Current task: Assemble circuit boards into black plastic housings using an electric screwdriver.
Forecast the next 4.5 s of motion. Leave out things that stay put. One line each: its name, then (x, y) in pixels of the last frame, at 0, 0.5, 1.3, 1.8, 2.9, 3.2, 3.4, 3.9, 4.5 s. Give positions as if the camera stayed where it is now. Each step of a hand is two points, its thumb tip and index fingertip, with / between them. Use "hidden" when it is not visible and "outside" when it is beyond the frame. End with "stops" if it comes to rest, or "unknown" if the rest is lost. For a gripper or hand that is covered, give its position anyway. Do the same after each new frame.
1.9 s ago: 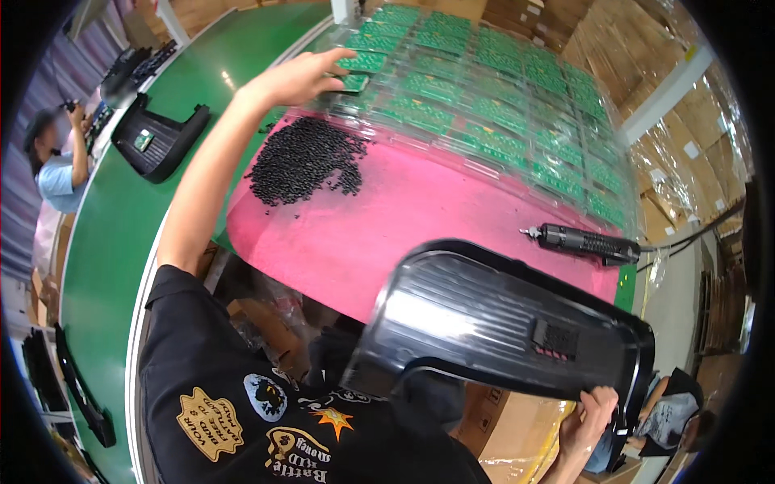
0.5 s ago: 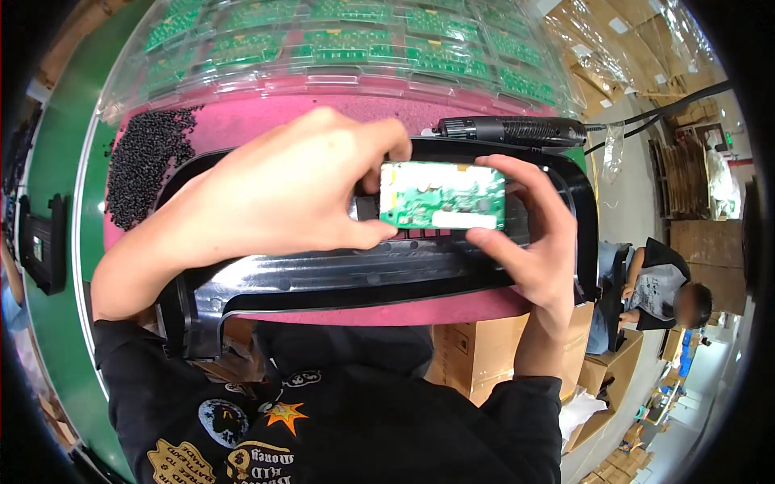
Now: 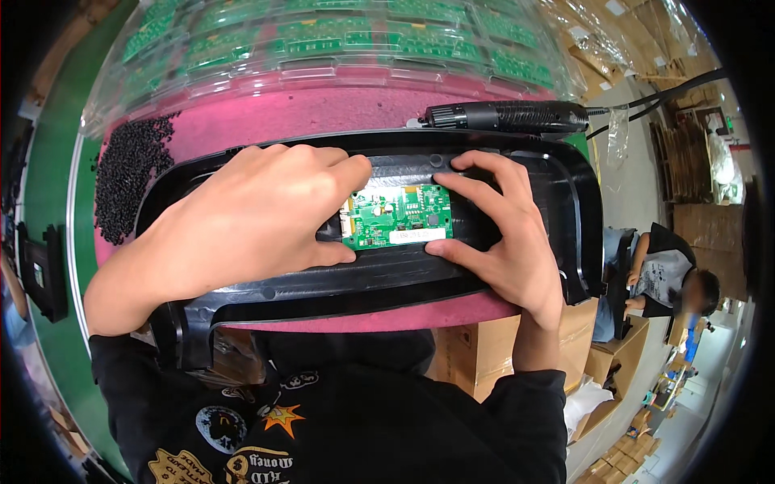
black electric screwdriver: (506, 117) (506, 117) (519, 69) (590, 102) (564, 312) (515, 332) (517, 329) (602, 173) (580, 157)
left hand: (327, 249)/(341, 188) (327, 250)/(344, 186) (343, 163)/(335, 133) (369, 191)/(381, 135) (361, 219)/(362, 194) (359, 223)/(360, 193) (358, 225)/(361, 199) (354, 194)/(313, 193) (340, 247)/(345, 223)
right hand: (446, 247)/(445, 179) (444, 248)/(450, 178) (587, 53)/(605, 36) (700, 77)/(638, 5) unknown

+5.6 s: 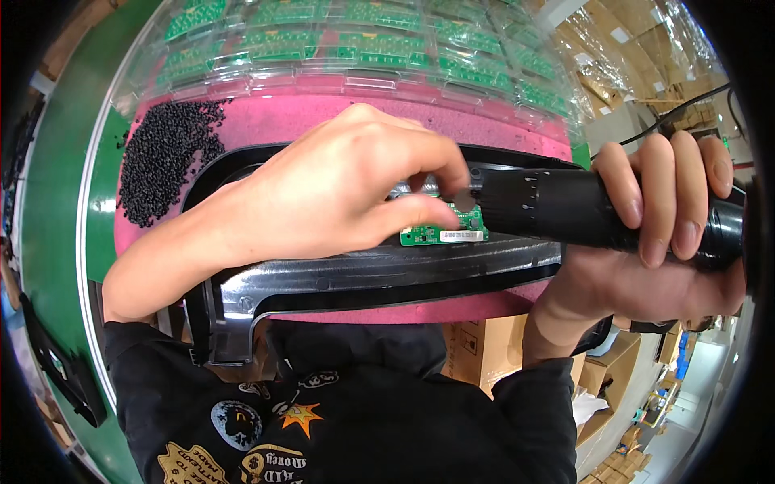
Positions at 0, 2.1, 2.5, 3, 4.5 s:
black electric screwdriver: (599, 212) (559, 230) (547, 236) (537, 227) (624, 234)
left hand: (435, 211)/(439, 188) (378, 154)/(391, 124) (234, 97)/(241, 94) (238, 101)/(240, 96) (388, 188)/(415, 140)
right hand: (737, 268)/(707, 189) (710, 290)/(644, 190) (647, 358)/(559, 202) (633, 351)/(509, 193) (704, 305)/(650, 197)

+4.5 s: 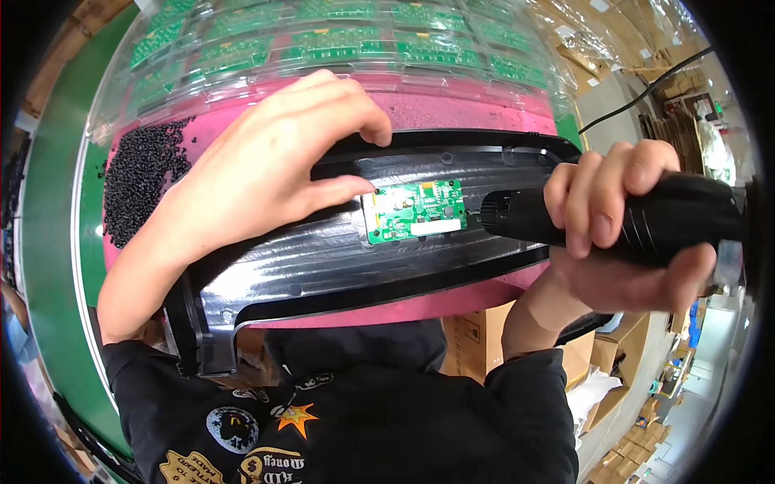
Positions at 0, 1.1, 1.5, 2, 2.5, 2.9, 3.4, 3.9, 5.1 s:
black plastic housing: (381, 230) (367, 221) (361, 199) hidden (20, 229) (36, 233) (39, 325) stops
green circuit board: (415, 212) (417, 210) (432, 196) hidden hidden hidden (38, 335) stops
black electric screwdriver: (612, 218) (549, 81) (488, 91) stops
black plastic housing: hidden (568, 322) (568, 322) (568, 322) (564, 306) (572, 308) (573, 311) (657, 259) (387, 264)
left hand: (352, 186)/(372, 133) (226, 170)/(224, 142) (228, 139)/(223, 109) unknown
right hand: (713, 297)/(643, 170) (595, 55)/(565, 52) (704, 185)/(700, 150) (632, 259)/(640, 264) (549, 284)/(552, 299) (576, 279)/(569, 291) (555, 290)/(551, 302) (596, 321)/(603, 315) outside

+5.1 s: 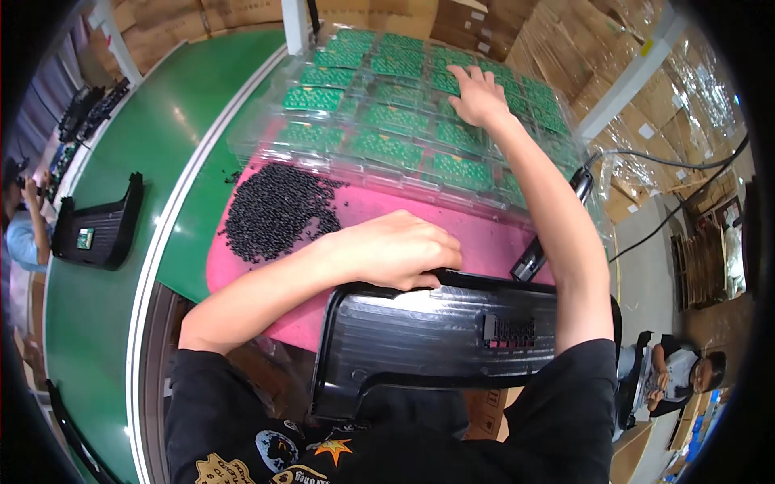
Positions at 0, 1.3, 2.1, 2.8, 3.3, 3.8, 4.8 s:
black electric screwdriver: (551, 230) (551, 230) (551, 230) (551, 230) (557, 226) (666, 240) (619, 357)
black plastic housing: (460, 339) (445, 343) stops
green circuit board: (458, 80) (521, 206) (506, 328) stops
small bunch of black screws: hidden hidden hidden hidden (334, 222) (391, 250) (532, 318)
left hand: (434, 285)/(447, 262) (497, 245)/(517, 233) (463, 340)/(484, 299) (479, 309)/(487, 271) (319, 229)/(336, 207) (380, 205)/(387, 194) (507, 326)/(510, 316)
right hand: (453, 96)/(452, 64) (534, 228)/(542, 196) (524, 349)/(538, 313) (537, 356)/(558, 302) (544, 236)/(544, 216) (677, 236)/(676, 201) (680, 403)/(679, 364)

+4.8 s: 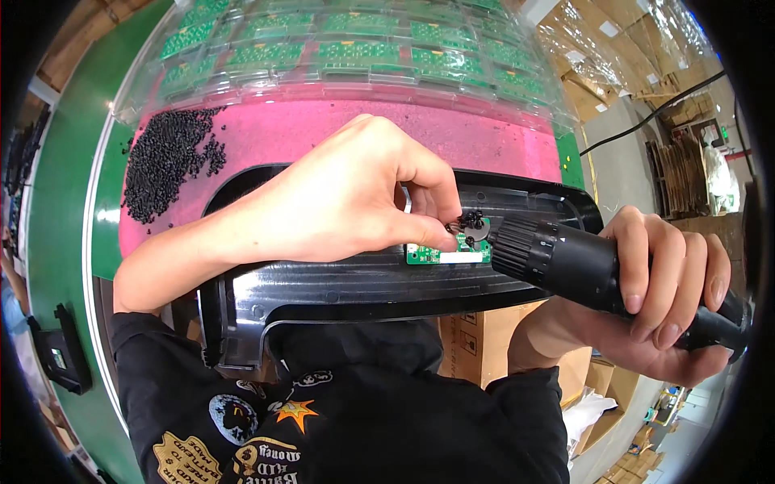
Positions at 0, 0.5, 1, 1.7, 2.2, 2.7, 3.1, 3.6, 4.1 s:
black electric screwdriver: (612, 278) (595, 276) (604, 263) (598, 206) (596, 193) (588, 255) (556, 207) (532, 194) (526, 182)
small bunch of black screws: (470, 221) (460, 222) (497, 228) hidden hidden hidden hidden hidden hidden
left hand: (434, 236)/(437, 221) (439, 233)/(450, 211) (428, 178)/(441, 169) (378, 253)/(380, 239) (378, 249)/(387, 233) (422, 236)/(428, 218) (422, 196)/(428, 182) (418, 163)/(413, 146) (404, 177)/(404, 160)
right hand: (705, 367)/(706, 302) (685, 382)/(690, 300) (697, 366)/(702, 272) (671, 204)/(606, 167) (657, 193)/(590, 151) (703, 349)/(701, 261) (705, 284)/(599, 149) (650, 198)/(536, 140) (592, 182)/(493, 129)

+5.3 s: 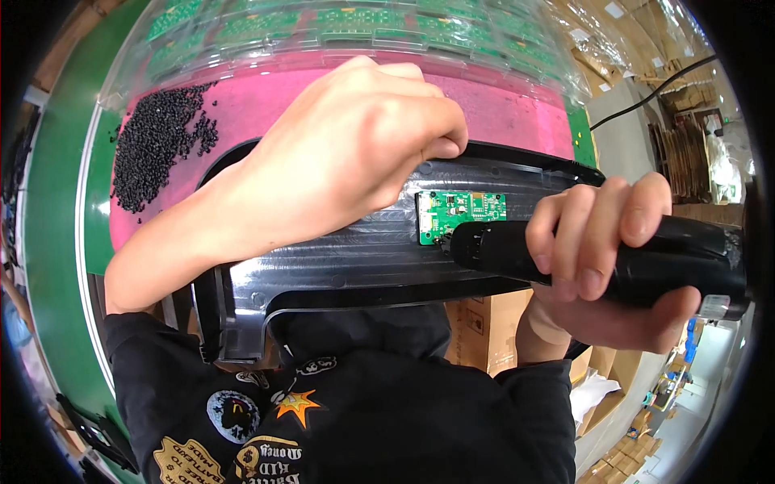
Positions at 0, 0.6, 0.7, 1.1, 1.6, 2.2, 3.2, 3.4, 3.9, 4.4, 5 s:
black electric screwdriver: (599, 257) (589, 252) (592, 256) (632, 273) (626, 284) (632, 235) (627, 244) (631, 205) (542, 118) stops
black plastic housing: (394, 240) (394, 240) (394, 240) (394, 240) (394, 240) (394, 240) (408, 236) (409, 233) (407, 214) (346, 68) (43, 241)
green circuit board: (460, 217) (460, 217) (460, 217) (460, 217) (460, 217) (460, 217) (464, 217) (462, 219) (461, 218) (261, 108) (32, 302)
left hand: (432, 150)/(440, 137) (446, 173)/(437, 150) (446, 173)/(436, 151) (442, 220)/(442, 196) (439, 232)/(453, 205) (444, 151)/(428, 90) (399, 159)/(402, 131) (395, 164)/(399, 133) (289, 152)/(302, 131) (78, 248)/(64, 216) (43, 292)/(42, 289)
right hand: (694, 331)/(642, 226) (610, 383)/(554, 213) (617, 394)/(555, 216) (713, 393)/(721, 279) unknown

